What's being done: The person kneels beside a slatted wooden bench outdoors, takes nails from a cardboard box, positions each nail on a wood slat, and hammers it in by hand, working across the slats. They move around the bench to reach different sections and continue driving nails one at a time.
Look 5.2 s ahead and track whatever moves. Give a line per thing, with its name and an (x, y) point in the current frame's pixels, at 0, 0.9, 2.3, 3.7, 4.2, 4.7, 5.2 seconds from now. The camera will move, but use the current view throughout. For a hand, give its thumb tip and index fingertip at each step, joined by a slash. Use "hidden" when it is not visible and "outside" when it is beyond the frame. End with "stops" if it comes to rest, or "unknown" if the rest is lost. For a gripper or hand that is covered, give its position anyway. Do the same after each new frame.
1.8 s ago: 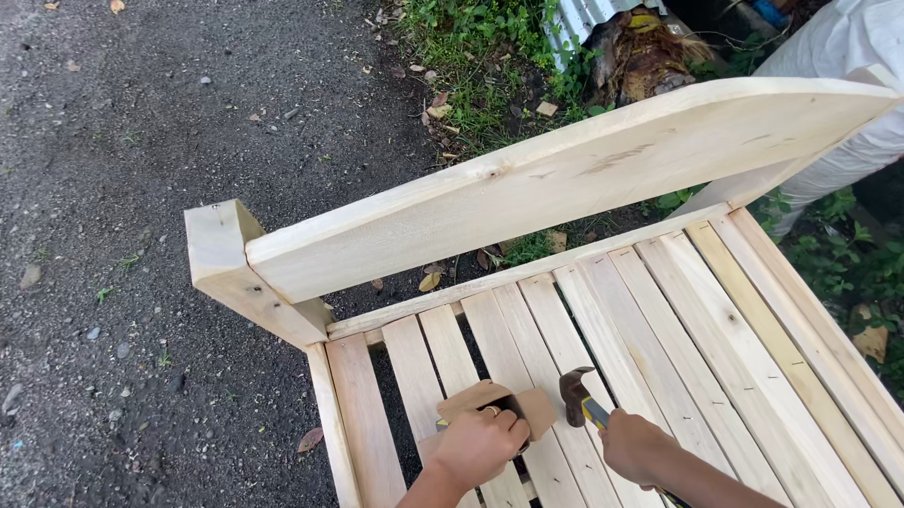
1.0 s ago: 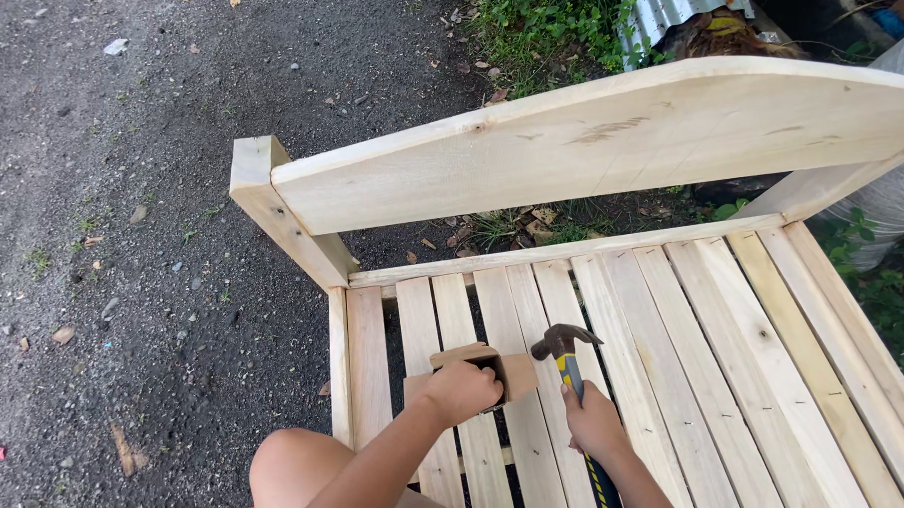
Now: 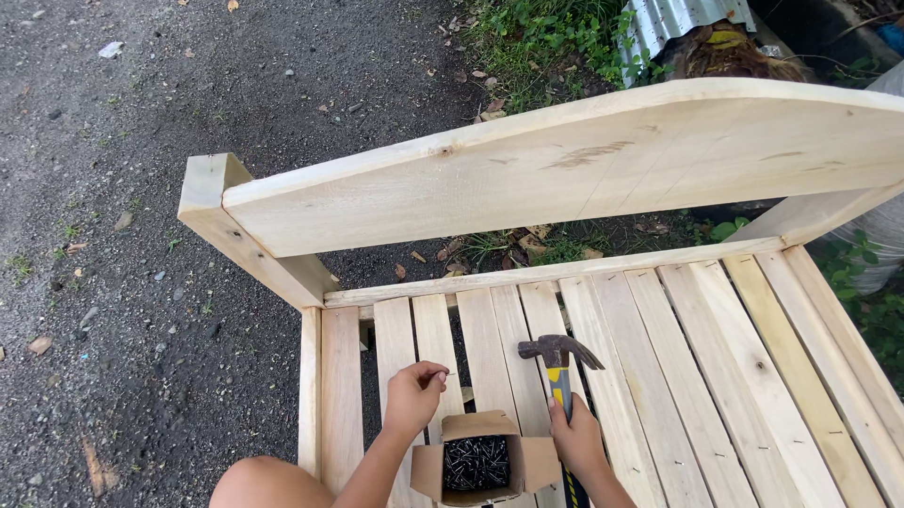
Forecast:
claw hammer with yellow and gray handle: (561, 392) (557, 369) (562, 374) (564, 369) (546, 357) (550, 354) (543, 344)
small metal nail: (441, 377) (485, 295) (496, 307) (505, 304) (504, 303) (506, 303) hidden
left hand: (442, 373)/(447, 371) (490, 303)/(484, 291) (499, 310)/(492, 300) (503, 309)/(499, 301) (504, 310)/(499, 298) (506, 310)/(501, 295) (501, 337)/(503, 328)
right hand: (547, 391)/(553, 403) (545, 374)/(543, 380) (550, 377)/(547, 384) (547, 375)/(555, 380) (535, 363)/(553, 354) (542, 363)/(559, 356) (533, 354)/(546, 348)

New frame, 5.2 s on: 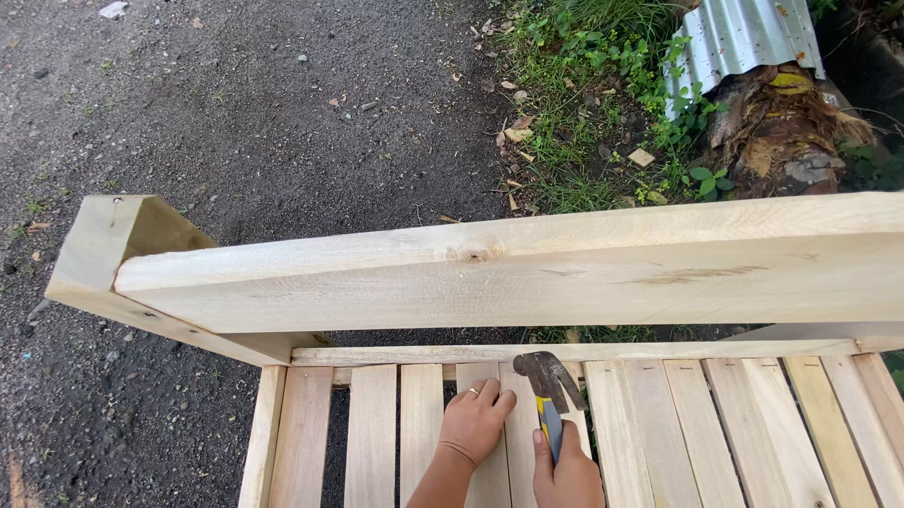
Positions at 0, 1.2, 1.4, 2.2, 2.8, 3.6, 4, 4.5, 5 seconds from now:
claw hammer with yellow and gray handle: (551, 423) outside outside outside (571, 473) (527, 445) (527, 457) stops
small metal nail: hidden hidden hidden outside (485, 449) (470, 356) (468, 362) (469, 364) (477, 367)
left hand: (502, 408)/(506, 398) outside outside outside/(494, 498) (485, 448)/(486, 448) (473, 353)/(469, 350) (468, 362)/(464, 360) (469, 365)/(467, 362) (476, 370)/(476, 368)
right hand: (538, 435)/(553, 426) outside outside outside (542, 485)/(547, 491) (516, 456)/(533, 453) (516, 466)/(537, 459) (516, 466)/(532, 466) (519, 457)/(534, 451)

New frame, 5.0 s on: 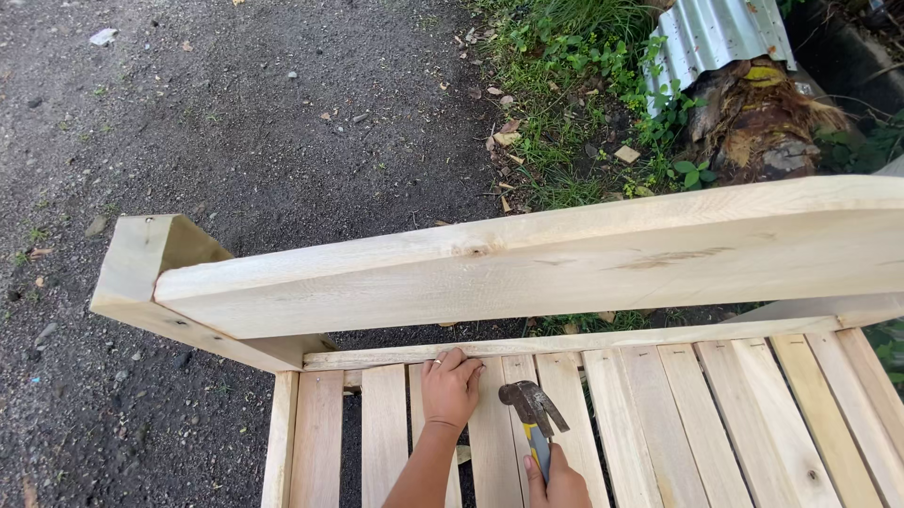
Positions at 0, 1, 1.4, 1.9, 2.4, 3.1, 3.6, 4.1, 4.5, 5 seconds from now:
claw hammer with yellow and gray handle: (540, 449) (527, 414) (536, 409) (548, 416) (554, 427) (550, 446) (555, 433) (529, 414) (532, 439) (535, 451)
small metal nail: hidden hidden hidden hidden hidden hidden (525, 467) (403, 392) (427, 363) (436, 367)
left hand: (479, 368)/(480, 367) (468, 377)/(470, 361) (466, 376)/(475, 352) (461, 355)/(456, 339) outside outside (522, 477)/(519, 478) (402, 389)/(399, 376) (428, 358)/(409, 333) (437, 370)/(430, 346)
right hand: (526, 450)/(540, 443) (524, 424)/(542, 417) (528, 424)/(543, 416) (531, 416)/(542, 408) (541, 440)/(550, 459) (535, 461)/(548, 470) (531, 462)/(541, 455) (512, 429)/(535, 431) (514, 445)/(528, 420) (525, 459)/(538, 446)

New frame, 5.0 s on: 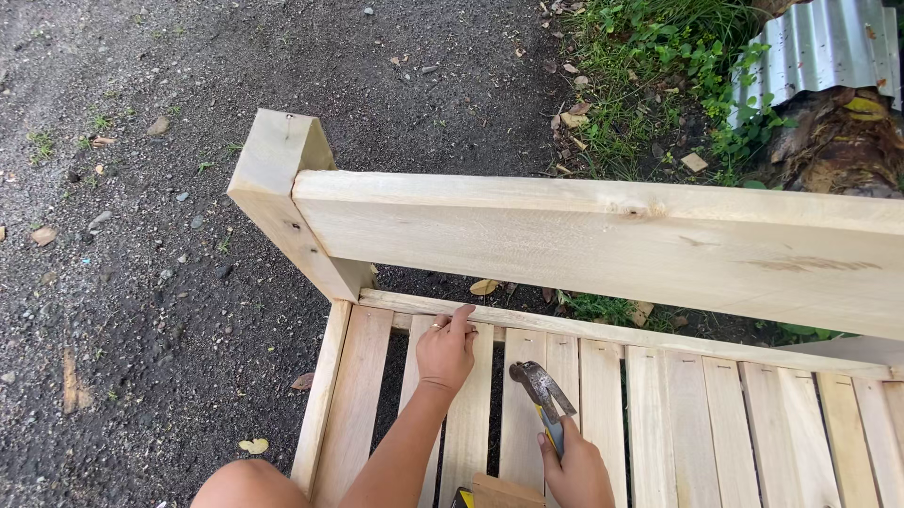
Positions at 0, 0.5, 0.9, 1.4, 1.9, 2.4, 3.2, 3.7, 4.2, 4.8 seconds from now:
claw hammer with yellow and gray handle: (552, 429) (551, 419) (524, 376) (540, 370) (532, 371) (533, 359) (581, 449) (584, 457) (564, 418) (502, 381)
small metal nail: hidden hidden hidden hidden hidden hidden hidden (540, 488) (512, 438) (419, 337)
left hand: (472, 333)/(472, 308) (474, 335)/(472, 313) (473, 333)/(471, 312) (477, 331)/(468, 314) (462, 356)/(455, 356) (469, 344)/(460, 345) outside (527, 502)/(522, 492) (507, 449)/(499, 449) (421, 333)/(418, 328)
right hand: (541, 435)/(555, 426) (540, 424)/(548, 426) (516, 386)/(529, 391) (529, 376)/(540, 385) (518, 376)/(528, 377) (520, 366)/(536, 379) (571, 462)/(572, 482) (552, 487)/(562, 477) (529, 449)/(544, 438) (495, 392)/(513, 395)

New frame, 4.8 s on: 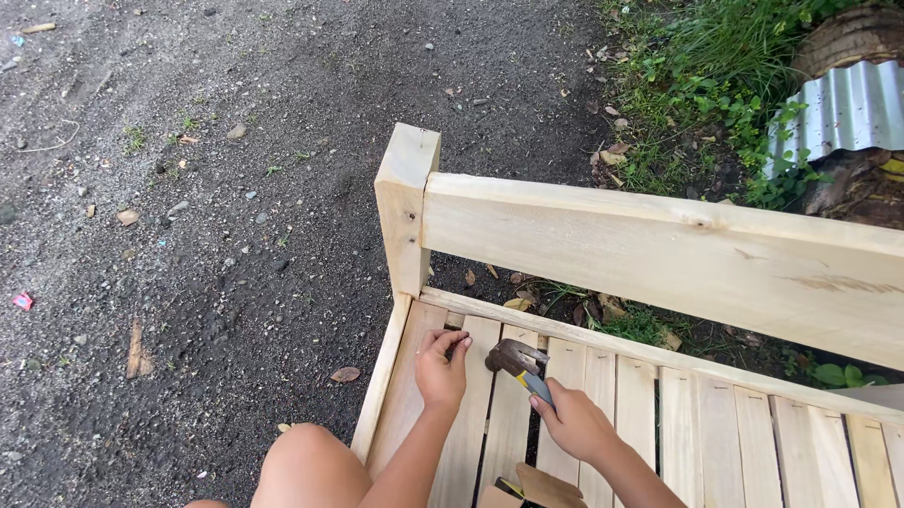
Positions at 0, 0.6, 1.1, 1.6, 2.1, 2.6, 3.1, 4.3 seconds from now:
claw hammer with yellow and gray handle: (538, 388) (535, 411) (552, 393) (532, 376) (534, 370) (537, 352) (538, 355) (576, 415)
small metal nail: (466, 337) (477, 333) (482, 334) (480, 335) (487, 332) hidden hidden hidden
right hand: (531, 397)/(547, 403) (525, 418)/(538, 421) (542, 401)/(550, 414) (521, 379)/(536, 383) (526, 378)/(541, 379) (529, 360)/(547, 352) (526, 360)/(542, 363) (567, 420)/(580, 424)

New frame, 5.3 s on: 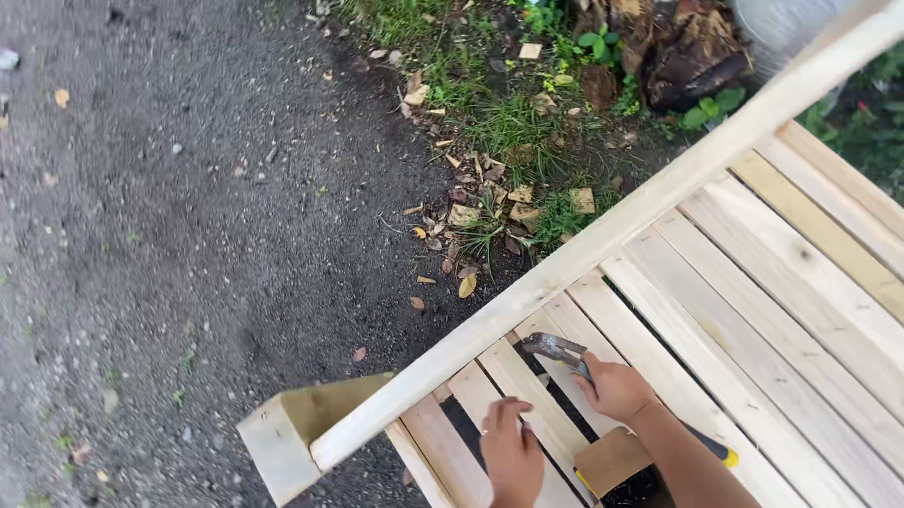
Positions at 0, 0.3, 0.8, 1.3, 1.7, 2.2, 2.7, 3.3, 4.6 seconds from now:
claw hammer with yellow and gray handle: (586, 371) (609, 371) outside outside outside outside outside outside outside
cardboard box of nails: (621, 473) (632, 485) outside outside outside outside outside outside outside
left hand: (526, 426)/(527, 402) outside/(612, 462) (614, 500)/(611, 492) outside outside outside outside outside outside
right hand: (568, 373)/(580, 350) (598, 378)/(614, 372) outside outside outside outside outside outside outside

